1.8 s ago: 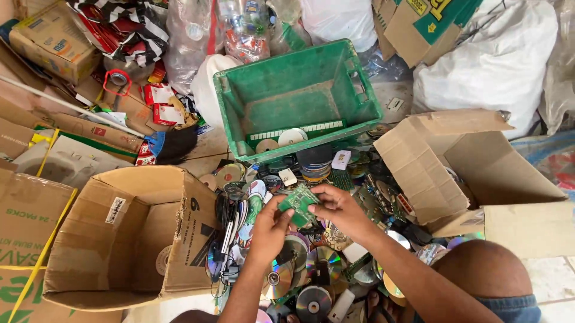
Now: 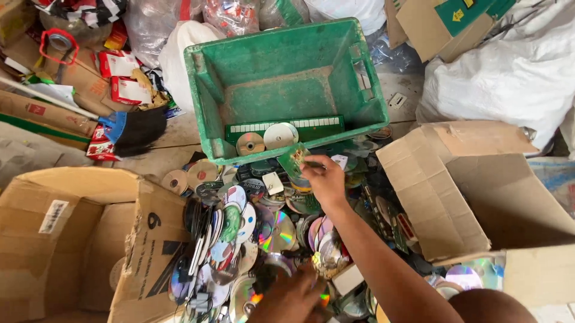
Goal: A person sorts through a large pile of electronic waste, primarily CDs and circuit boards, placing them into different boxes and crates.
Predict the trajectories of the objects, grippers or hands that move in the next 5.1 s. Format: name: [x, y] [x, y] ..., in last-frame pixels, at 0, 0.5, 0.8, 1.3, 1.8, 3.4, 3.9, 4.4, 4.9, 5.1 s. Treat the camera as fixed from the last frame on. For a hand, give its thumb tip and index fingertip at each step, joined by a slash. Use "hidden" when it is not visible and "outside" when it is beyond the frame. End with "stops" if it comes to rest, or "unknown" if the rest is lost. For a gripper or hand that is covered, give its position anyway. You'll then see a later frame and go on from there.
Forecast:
small green circuit board: [294, 161] [301, 131] [293, 126] [301, 132] [301, 132] [301, 132] [301, 132] [301, 132] hidden hidden
worn, stained disc: [329, 262] [329, 262] [329, 262] [329, 262] [316, 258] [276, 128] [278, 135] stops
right hand: [301, 166]/[303, 159] [303, 123]/[307, 127] [298, 116]/[297, 122] [296, 174]/[290, 160] [327, 267]/[312, 244] [286, 124]/[283, 117] [288, 131]/[281, 127] [281, 152]/[274, 147] [311, 225]/[294, 218] [307, 225]/[298, 222]

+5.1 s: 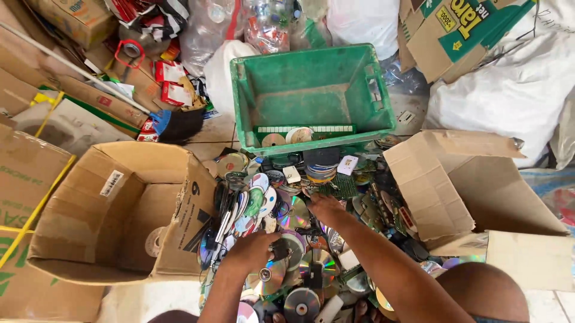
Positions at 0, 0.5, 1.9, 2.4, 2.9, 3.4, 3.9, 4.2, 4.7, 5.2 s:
black-labelled disc: hidden [302, 196] [127, 227] [168, 243] [165, 240] [165, 240] [165, 240] [165, 240] [165, 240] hidden
white DVD with red logo: hidden hidden hidden hidden hidden hidden hidden hidden [291, 195] [320, 194]
left hand: [270, 254]/[279, 238] [281, 224]/[279, 203] unknown
right hand: [321, 213]/[313, 210] [311, 183]/[312, 175] [144, 211]/[144, 203] [167, 228]/[170, 228] [125, 217]/[116, 216] [280, 203]/[273, 201] [317, 234]/[310, 226] [296, 211]/[295, 196] [298, 198]/[295, 195] [344, 196]/[349, 179]

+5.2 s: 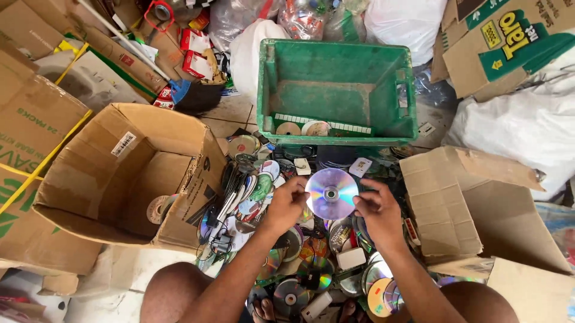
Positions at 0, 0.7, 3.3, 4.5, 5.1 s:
white DVD with red logo: [332, 194] [319, 195] hidden hidden hidden
left hand: [307, 195]/[310, 187] [301, 197]/[301, 175] [292, 210]/[295, 206] [288, 204]/[292, 201] [297, 203]/[294, 192]
right hand: [356, 199]/[363, 183] [340, 214]/[334, 205] [505, 189]/[517, 181] [327, 217]/[330, 220] [328, 189]/[326, 185]

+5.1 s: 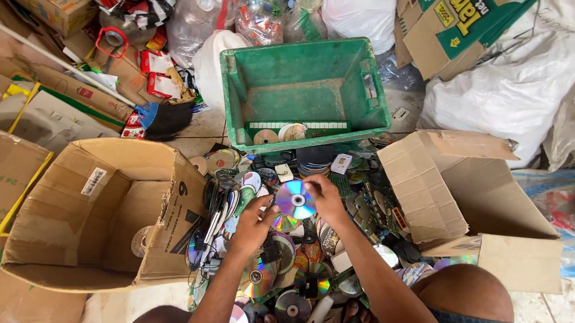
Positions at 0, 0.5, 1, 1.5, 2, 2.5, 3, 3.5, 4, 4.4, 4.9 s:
white DVD with red markings: [296, 199] [280, 192] [281, 187] [303, 151] [301, 129] stops
white CD-R with orange logo: hidden hidden hidden hidden hidden hidden [285, 214] [286, 212] [310, 209] [299, 206] [293, 205]
left hand: [275, 208]/[271, 197] [265, 200]/[269, 194] [256, 200]/[262, 184] [300, 258]/[297, 249] unknown
right hand: [306, 187]/[303, 184] [299, 186]/[297, 183] [303, 189]/[300, 180] [318, 157]/[314, 151] [310, 127]/[306, 127] [308, 128]/[304, 124] [301, 208]/[296, 198] [289, 219]/[294, 191] [313, 208]/[318, 204] [305, 231]/[299, 235] [319, 215]/[325, 189]

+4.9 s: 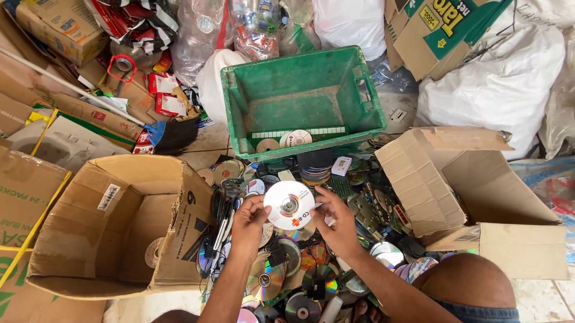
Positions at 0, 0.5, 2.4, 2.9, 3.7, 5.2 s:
white CD-R with orange logo: [289, 205] [288, 205] [299, 136] stops
yellow and blue ASUS disc: hidden hidden [297, 223] [297, 223] [298, 223] [294, 193]
right hand: [315, 214]/[318, 188] [311, 214]/[312, 195] [311, 136]/[312, 134] [304, 145]/[301, 137] [300, 226]/[309, 206] [317, 197]/[310, 195]

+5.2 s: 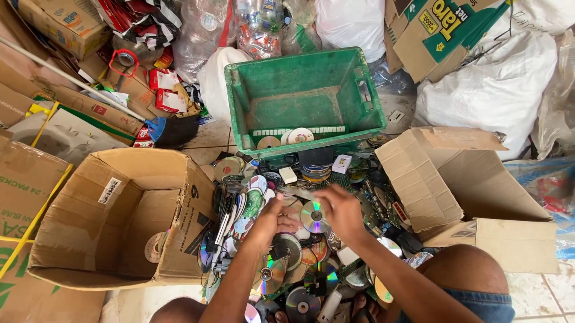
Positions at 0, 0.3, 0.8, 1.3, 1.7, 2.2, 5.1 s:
yellow and blue ASUS disc: [296, 193] [290, 202] [296, 214] [303, 208] [304, 206] [305, 199] hidden
left hand: [279, 193]/[287, 200] [278, 200]/[272, 188] [288, 208]/[284, 190] [291, 209]/[289, 195] [288, 206]/[292, 203] [288, 205]/[291, 198] [296, 228]/[297, 223]
right hand: [319, 196]/[313, 195] [327, 210]/[319, 207] [326, 204]/[323, 197] [326, 205]/[324, 198] [326, 206]/[325, 205] [326, 201]/[327, 201] [455, 172]/[454, 173]

